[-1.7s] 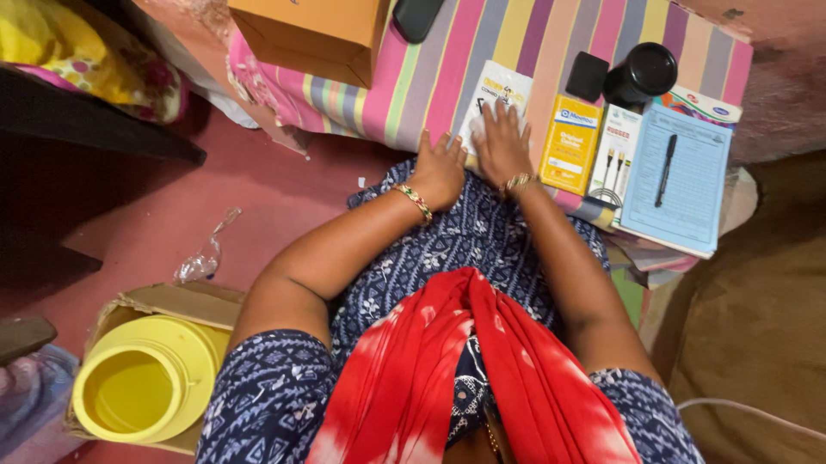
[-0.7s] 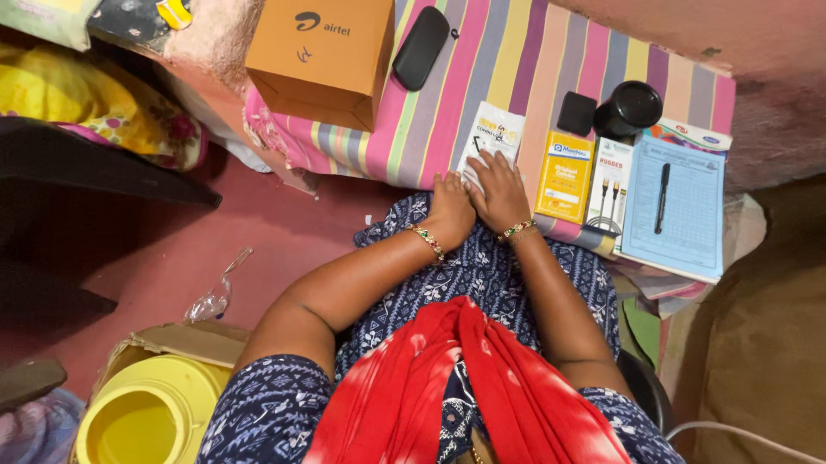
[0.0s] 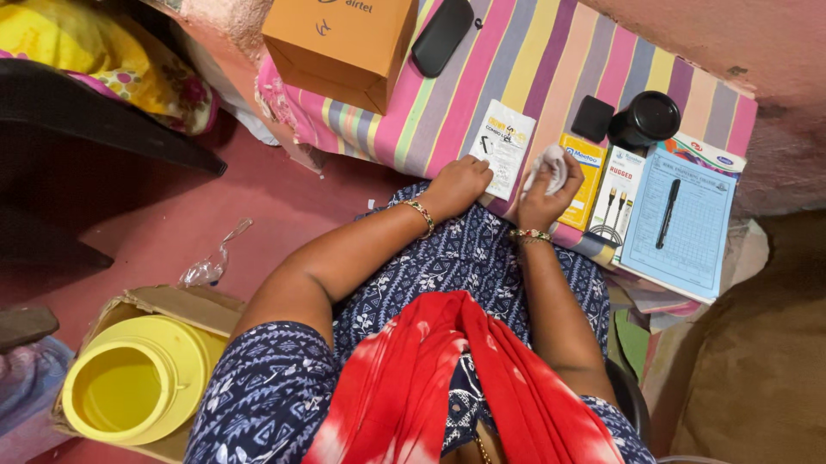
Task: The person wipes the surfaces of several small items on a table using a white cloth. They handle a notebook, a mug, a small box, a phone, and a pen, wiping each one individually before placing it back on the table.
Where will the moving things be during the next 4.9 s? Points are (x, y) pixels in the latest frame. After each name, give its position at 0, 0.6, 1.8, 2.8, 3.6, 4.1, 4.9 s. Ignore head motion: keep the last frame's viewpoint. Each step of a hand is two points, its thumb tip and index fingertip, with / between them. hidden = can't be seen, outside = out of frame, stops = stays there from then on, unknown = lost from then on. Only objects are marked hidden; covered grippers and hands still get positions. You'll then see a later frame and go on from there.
white packet with gold print: (501, 148) (486, 119) (487, 107) (447, 126) (417, 104) (416, 97) (415, 97)
yellow packet: (580, 180) (580, 180) (580, 180) (580, 180) (580, 180) (566, 173) (528, 164)
white cloth: (549, 168) (553, 160) (476, 144) (556, 186) (550, 192) (545, 192) (540, 175)
left hand: (481, 184)/(481, 180) (493, 204)/(470, 186) (470, 225)/(486, 162) (456, 172)/(463, 146) (433, 147)/(438, 120) (427, 138)/(430, 109) (472, 221)/(511, 190)
right hand: (547, 163)/(565, 154) (555, 157)/(565, 143) (478, 138)/(467, 123) (538, 199)/(544, 176) (535, 222)/(536, 182) (526, 214)/(531, 186) (529, 186)/(542, 163)

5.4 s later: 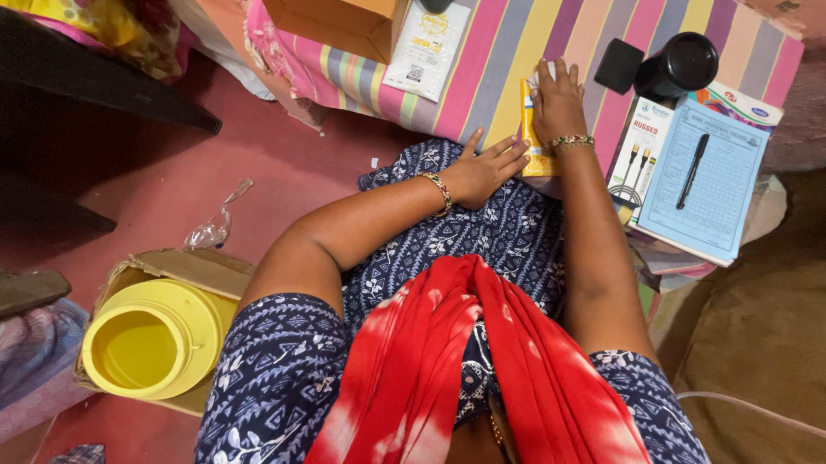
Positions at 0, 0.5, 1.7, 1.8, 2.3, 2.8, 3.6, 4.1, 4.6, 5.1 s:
yellow packet: (537, 126) (546, 123) (521, 149) (523, 149) (522, 150) (481, 52) (431, 41) stops
white cloth: (545, 76) (539, 132) (538, 130) (534, 128) (558, 144) (561, 145) (550, 146) (546, 146) (550, 145) (599, 36)
left hand: (483, 186)/(525, 158) (486, 181)/(522, 154) (480, 129)/(483, 119) (480, 136)/(479, 128) (475, 134)/(475, 128) (438, 84)/(433, 85) (410, 63)/(406, 69) (391, 61)/(386, 68) (472, 141)/(477, 94) (484, 168)/(530, 144)
right hand: (535, 92)/(542, 62) (527, 151)/(535, 120) (520, 142)/(550, 108) (491, 153)/(530, 113) (550, 155)/(564, 133) (560, 153)/(572, 136) (546, 156)/(557, 139) (542, 157)/(554, 140) (549, 155)/(554, 136) (599, 49)/(608, 23)

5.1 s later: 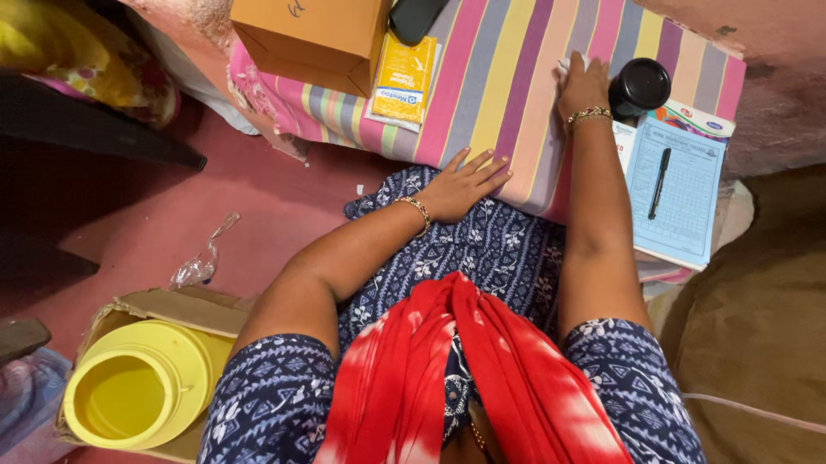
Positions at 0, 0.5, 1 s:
white cloth: (568, 64) (515, 129) (553, 106)
left hand: (466, 198)/(509, 173) (471, 230)/(502, 176) (473, 223)/(491, 155)
right hand: (569, 77)/(575, 52) (516, 143)/(516, 119) (535, 118)/(564, 85)

